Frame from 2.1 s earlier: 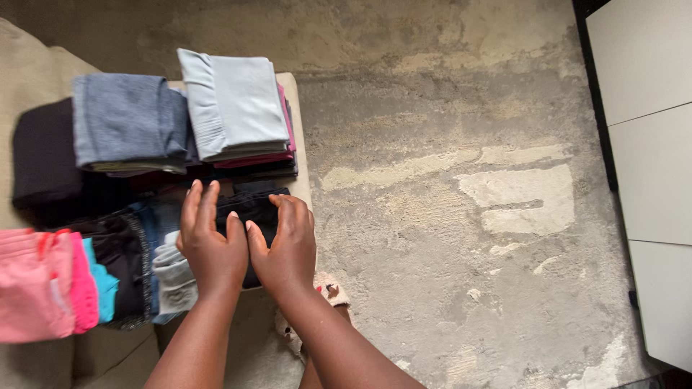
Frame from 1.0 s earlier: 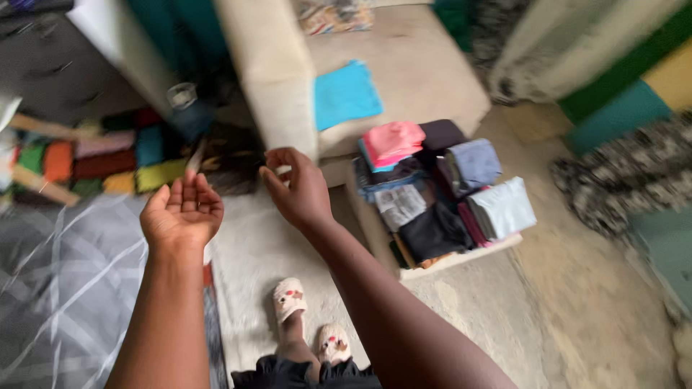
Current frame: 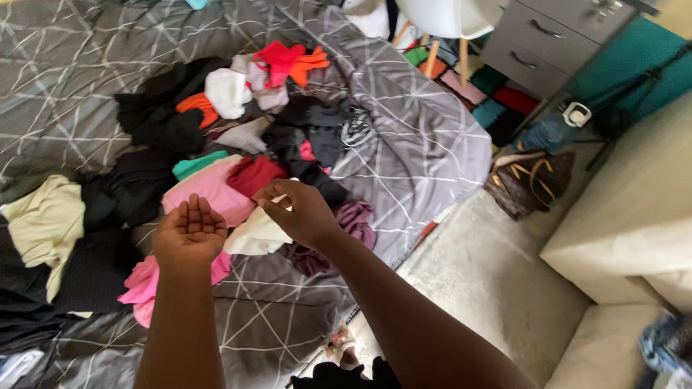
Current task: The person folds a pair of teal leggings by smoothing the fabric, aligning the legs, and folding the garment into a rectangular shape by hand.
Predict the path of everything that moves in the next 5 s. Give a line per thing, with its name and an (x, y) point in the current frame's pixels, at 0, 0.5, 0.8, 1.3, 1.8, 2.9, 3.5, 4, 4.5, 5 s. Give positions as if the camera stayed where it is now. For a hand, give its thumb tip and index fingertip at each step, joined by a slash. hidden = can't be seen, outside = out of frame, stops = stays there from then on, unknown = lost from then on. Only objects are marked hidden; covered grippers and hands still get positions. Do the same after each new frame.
teal leggings: (198, 164) (198, 164) (198, 164) (198, 164) (197, 168) (141, 101) (126, 80) (226, 219) (344, 270) (520, 308)
left hand: (180, 207)/(185, 200) (171, 185)/(174, 185) (177, 176)/(180, 176) (197, 215)/(182, 213) (211, 224)/(204, 220) (156, 202)/(161, 197) (124, 149)/(133, 140) (205, 134)/(220, 131) (274, 147)/(286, 147) (511, 263)/(519, 201)
right hand: (262, 203)/(263, 197) (222, 165)/(222, 161) (220, 163)/(220, 163) (212, 204)/(212, 202) (215, 211)/(214, 211) (217, 191)/(218, 192) (259, 177)/(274, 138) (285, 237)/(301, 229) (375, 202)/(378, 202) (576, 244)/(548, 238)

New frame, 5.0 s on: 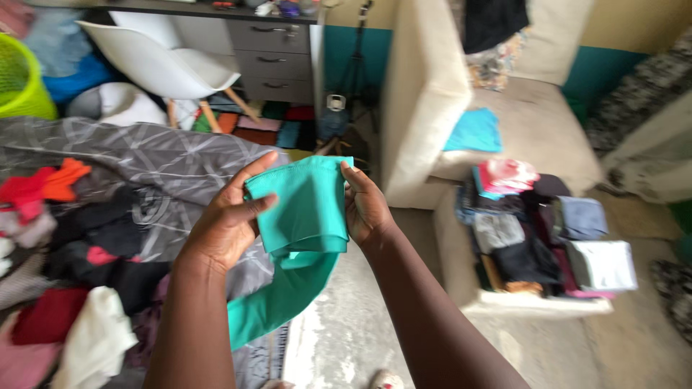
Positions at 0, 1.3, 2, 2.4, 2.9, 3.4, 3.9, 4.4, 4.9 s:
teal leggings: (301, 221) (417, 231) (357, 216) (339, 213) (354, 206) (349, 211) (345, 216) (354, 218) (357, 223)
left hand: (275, 196)/(275, 155) (377, 210)/(372, 217) (300, 164)/(300, 181) (282, 174)/(281, 167) (333, 201)/(334, 179) (342, 180)/(342, 179) (340, 188)/(340, 190) (347, 187)/(346, 187) (345, 191)/(347, 186)
right hand: (346, 160)/(335, 168) (408, 202)/(394, 204) (414, 194)/(419, 186) (397, 190)/(399, 188) (359, 190)/(360, 188) (355, 184)/(352, 182) (350, 189)/(346, 186) (357, 185)/(353, 181) (364, 183)/(360, 182)

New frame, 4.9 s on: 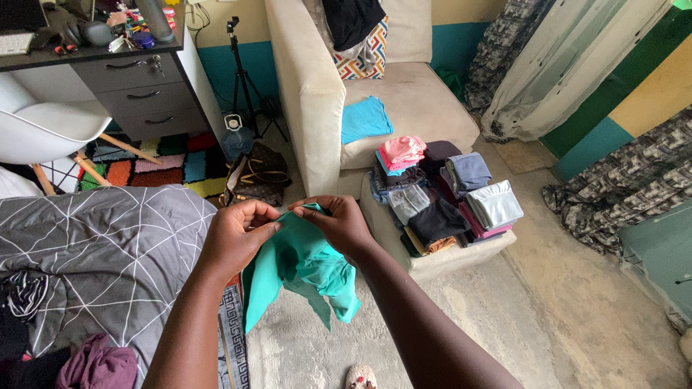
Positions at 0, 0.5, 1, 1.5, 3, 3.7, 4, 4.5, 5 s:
teal leggings: (299, 263) (299, 269) (311, 260) (327, 239) (332, 225) (349, 216) (352, 214) (349, 217) (355, 204)
left hand: (279, 225)/(280, 219) (279, 235)/(278, 228) (293, 221)/(293, 215) (313, 186)/(314, 180) (319, 186)/(308, 182) (321, 174)/(328, 175) (326, 178)/(323, 173) (318, 196)/(322, 184) (290, 159)/(284, 154)
right hand: (296, 212)/(293, 211) (302, 223)/(296, 215) (322, 203)/(308, 193) (340, 181)/(330, 189) (354, 158)/(347, 157) (385, 142)/(375, 140) (390, 138)/(378, 138) (385, 138)/(373, 141) (446, 138)/(431, 146)

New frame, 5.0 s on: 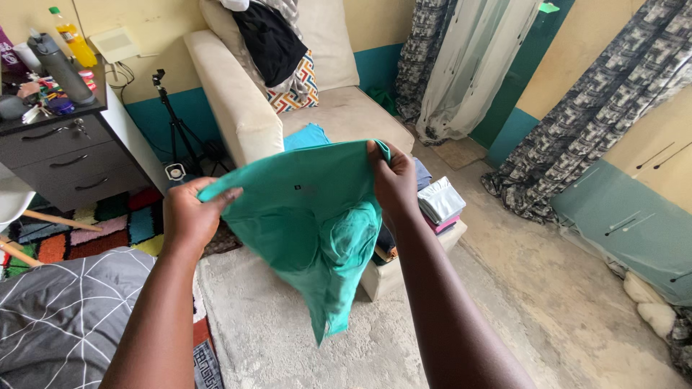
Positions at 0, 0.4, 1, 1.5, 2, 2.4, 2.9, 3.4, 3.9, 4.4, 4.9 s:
teal leggings: (308, 216) (311, 221) (372, 252) (449, 283) (648, 273) outside outside (619, 231) (551, 228) (522, 181) (519, 157)
left hand: (240, 189)/(233, 187) (234, 170)/(245, 181) (287, 200)/(296, 227) (373, 221)/(360, 222) (634, 213)/(609, 197) outside outside/(684, 157) (606, 163)/(571, 154) (538, 151)/(518, 153) (516, 131)/(497, 145) (510, 108)/(506, 99)
right hand: (368, 142)/(360, 152) (384, 153)/(376, 164) (427, 155)/(416, 165) (504, 207)/(493, 185) (677, 186)/(678, 170) outside outside (674, 143)/(617, 154) (602, 143)/(560, 146) (533, 133)/(523, 136) (507, 111)/(500, 116)

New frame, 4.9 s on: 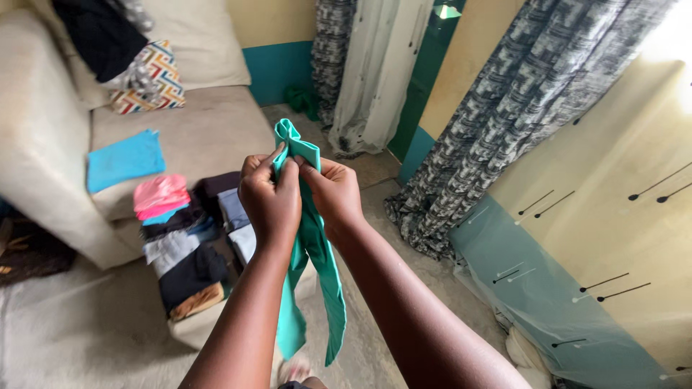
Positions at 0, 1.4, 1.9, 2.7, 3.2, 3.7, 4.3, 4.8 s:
teal leggings: (309, 238) (349, 77) (357, 64) (333, 22) (338, 21) (337, 10) outside (309, 7)
left hand: (288, 159)/(285, 143) (340, 31)/(340, 19) (346, 18)/(345, 10) outside outside outside outside outside
right hand: (299, 160)/(290, 167) (344, 42)/(337, 46) (345, 27)/(340, 34) outside outside outside outside outside

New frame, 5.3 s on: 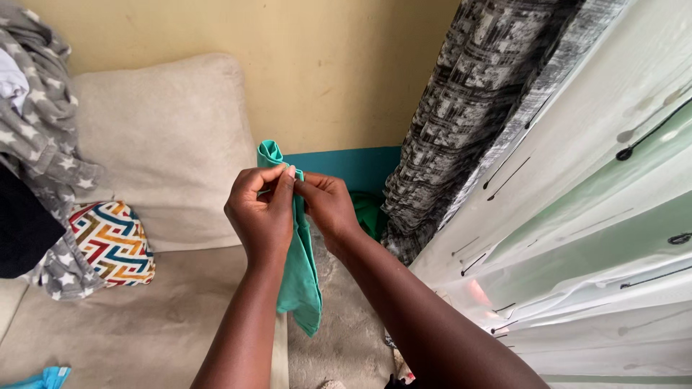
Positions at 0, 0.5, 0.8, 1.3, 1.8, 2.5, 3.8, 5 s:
teal leggings: (299, 249) (301, 249) (320, 232) (362, 204) (373, 206) (364, 203) (361, 192) (360, 178)
left hand: (290, 169)/(285, 171) (281, 169)/(294, 169) (322, 181)/(316, 148) (331, 148)/(325, 149) (351, 134)/(355, 138) (347, 136)/(330, 131) (324, 176)/(315, 186) (302, 186)/(307, 187)
right hand: (292, 180)/(281, 192) (291, 175)/(283, 191) (322, 159)/(308, 163) (400, 117)/(382, 122) (422, 140)/(405, 144) (369, 153)/(361, 161) (383, 141)/(373, 138) (400, 123)/(390, 121)

